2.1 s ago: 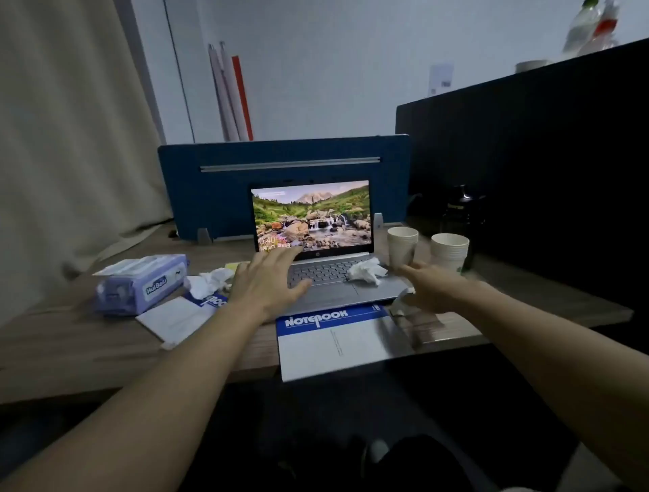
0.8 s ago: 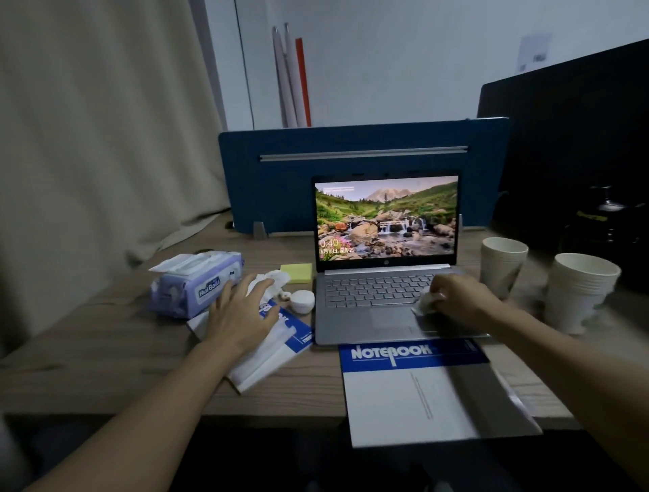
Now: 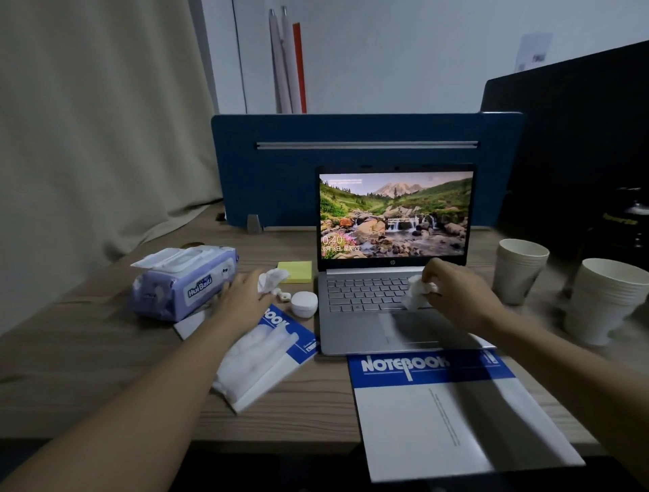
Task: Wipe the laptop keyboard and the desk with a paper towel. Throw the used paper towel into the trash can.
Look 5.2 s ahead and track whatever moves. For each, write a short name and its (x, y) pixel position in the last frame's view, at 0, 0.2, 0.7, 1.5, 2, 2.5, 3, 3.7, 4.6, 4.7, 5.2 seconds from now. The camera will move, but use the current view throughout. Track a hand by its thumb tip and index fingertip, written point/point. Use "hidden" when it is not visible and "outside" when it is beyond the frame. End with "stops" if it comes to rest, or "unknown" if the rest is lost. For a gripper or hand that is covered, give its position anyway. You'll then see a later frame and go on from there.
crumpled white paper towel: (419, 291) (408, 290) (392, 297) (429, 332) (489, 348) outside outside outside outside stops
crumpled white paper towel: (272, 280) (263, 276) (257, 321) (319, 325) (464, 328) outside outside outside hidden hidden hidden
flat white wipe: (253, 358) (253, 358) (253, 358) (324, 346) (499, 358) outside outside outside outside stops
left hand: (274, 293)/(263, 275) (243, 282)/(250, 271) (240, 321)/(263, 296) (295, 334)/(311, 310) (467, 343)/(485, 319) outside outside outside outside outside (632, 433)/(643, 419)
right hand: (425, 292)/(425, 278) (415, 291)/(415, 270) (394, 295)/(397, 267) (430, 323)/(425, 304) (478, 316)/(458, 305) outside outside outside outside outside (615, 402)/(572, 412)

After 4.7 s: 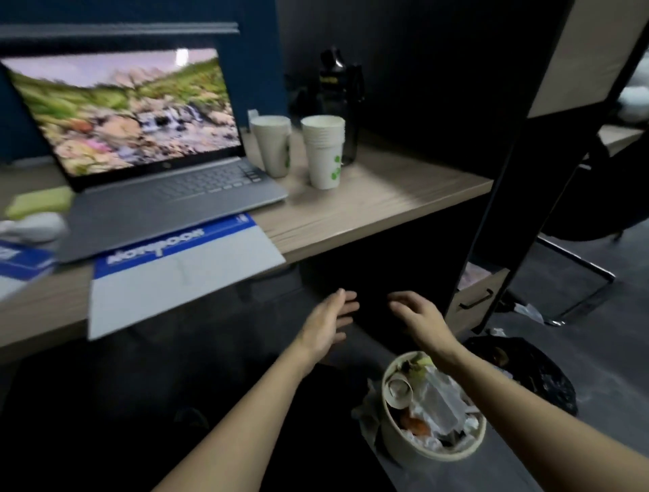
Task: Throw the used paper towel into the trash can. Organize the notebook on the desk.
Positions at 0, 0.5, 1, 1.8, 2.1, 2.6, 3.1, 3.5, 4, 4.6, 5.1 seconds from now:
blue and white notebook: (177, 269) (177, 269) (194, 267) (82, 300) (53, 363) (60, 269) outside outside outside outside outside
blue and white notebook: (18, 269) (18, 269) (18, 269) (18, 269) (18, 269) (18, 269) (3, 294) outside outside outside outside
left hand: (339, 291)/(356, 294) (269, 216)/(285, 207) (151, 236)/(168, 227) (3, 262)/outside outside outside outside outside outside outside outside
right hand: (393, 305)/(387, 297) (292, 209)/(278, 231) (255, 250)/(241, 242) (138, 206)/(139, 208) (60, 252)/(59, 260) (132, 223)/(133, 224) (50, 281)/(63, 246) (37, 273)/(40, 254) (32, 264)/(22, 246) (0, 293)/(12, 260) outside/(1, 273)

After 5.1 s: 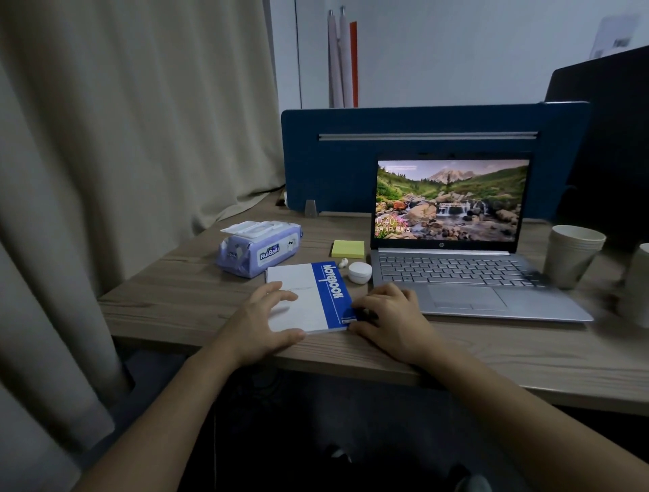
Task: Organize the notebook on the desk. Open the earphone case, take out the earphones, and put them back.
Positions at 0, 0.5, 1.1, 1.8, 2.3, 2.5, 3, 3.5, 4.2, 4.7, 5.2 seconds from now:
blue and white notebook: (307, 331) (288, 328) (269, 325) stops
white earphone case: (359, 272) (359, 272) (361, 261) (355, 252) (358, 256) (346, 253) (351, 253) (351, 257) (349, 257) (326, 257) (326, 260)
left hand: (302, 334)/(296, 296) (312, 291)/(310, 278) (330, 262)/(336, 242) (357, 264)/(352, 243) (354, 270)/(350, 253) (344, 261)/(340, 247) (349, 258)/(347, 249) (348, 260)/(348, 253) (345, 274)/(346, 250) (330, 270)/(325, 255) (312, 239)/(309, 245)
right hand: (348, 320)/(347, 302) (372, 276)/(373, 266) (355, 269)/(354, 253) (358, 252)/(355, 252) (376, 242)/(371, 249) (389, 239)/(384, 250) (351, 260)/(352, 247) (356, 257)/(350, 250) (366, 246)/(363, 247) (362, 258)/(361, 253) (358, 256)/(356, 252)

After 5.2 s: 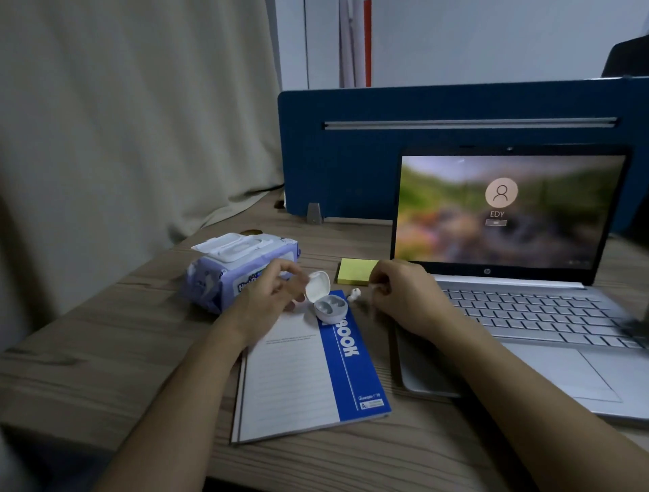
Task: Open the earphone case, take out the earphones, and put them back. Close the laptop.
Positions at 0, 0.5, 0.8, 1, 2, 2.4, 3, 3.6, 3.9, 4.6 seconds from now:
white earphone case: (327, 301) (337, 302) (339, 302) (338, 301) (340, 302) (336, 303) (340, 303) (341, 311) hidden hidden
white earbud: (364, 300) (354, 299) (349, 298) (348, 304) (348, 304) (348, 304) (348, 304) hidden hidden hidden
white earbud: (354, 294) hidden hidden hidden hidden (337, 305) (336, 307) hidden hidden hidden
silver HP laptop: (504, 276) (504, 276) (504, 276) (504, 276) (504, 276) (504, 276) (504, 276) (504, 276) (504, 276) (491, 277)
left hand: (307, 272)/(305, 275) (317, 256)/(327, 277) (313, 255)/(326, 285) (315, 257)/(329, 277) (310, 257)/(322, 286) (310, 254)/(325, 283) (306, 250)/(333, 280) (316, 262)/(336, 282) (388, 284)/(389, 289) (412, 286)/(408, 271)
right hand: (373, 289)/(371, 283) (345, 297)/(339, 286) (357, 294)/(342, 287) (365, 287)/(347, 285) (365, 281)/(360, 270) (340, 297)/(333, 289) (374, 264)/(362, 263) (392, 275)/(382, 274) (473, 294)/(465, 292) (539, 199)/(535, 171)

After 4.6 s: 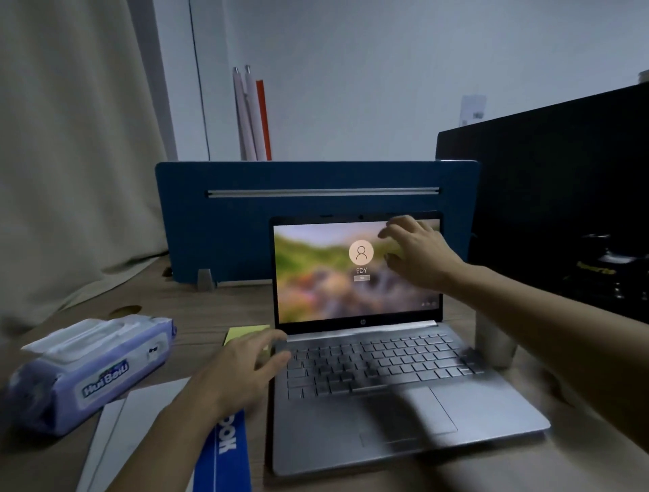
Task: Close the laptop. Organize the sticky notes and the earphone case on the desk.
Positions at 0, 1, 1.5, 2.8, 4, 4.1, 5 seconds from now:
silver HP laptop: (365, 327) (371, 334) (382, 370) (374, 349) (355, 299) stops
left hand: (286, 352)/(288, 334) (274, 339)/(273, 319) (237, 320)/(274, 326) (280, 340)/(287, 342) (281, 346)/(285, 335) (279, 340)/(284, 333) (240, 393)/(241, 360)
right hand: (385, 257)/(380, 234) (373, 253)/(383, 222) (401, 337)/(407, 302) (375, 391)/(365, 354) (351, 321)/(346, 305) (352, 323)/(348, 309) (365, 352)/(363, 342)

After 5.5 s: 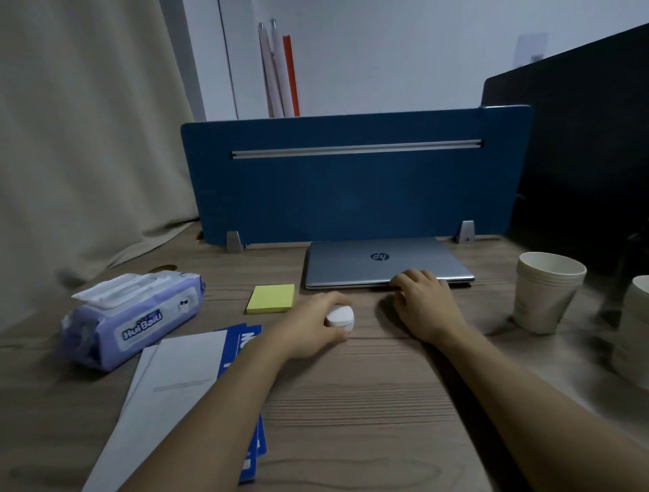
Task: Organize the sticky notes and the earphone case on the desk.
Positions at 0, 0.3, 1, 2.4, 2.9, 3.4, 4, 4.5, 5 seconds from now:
blue and white notebook: (182, 401) (182, 401) (182, 401) (219, 392) (228, 383) (242, 355) (255, 312) (267, 280) (274, 271)
blue and white notebook: (259, 436) (259, 436) (259, 436) (151, 423) (193, 461) (230, 414) hidden hidden hidden
yellow sticky note pad: (271, 297) (271, 297) (309, 306) (323, 310) stops
left hand: (349, 332)/(352, 297) (319, 298)/(309, 267) (310, 322)/(306, 285) (191, 419)/(187, 371) (204, 406)/(197, 355) (209, 430)/(215, 362) (212, 350)/(215, 341) (228, 300)/(235, 303) (227, 293)/(239, 294)
right hand: (395, 292)/(390, 280) (394, 284)/(389, 274) (393, 286)/(386, 273) (265, 409)/(274, 372) (255, 450)/(273, 360) (281, 393)/(281, 366) (287, 334)/(296, 329) (300, 299)/(303, 303) (293, 286)/(296, 290)

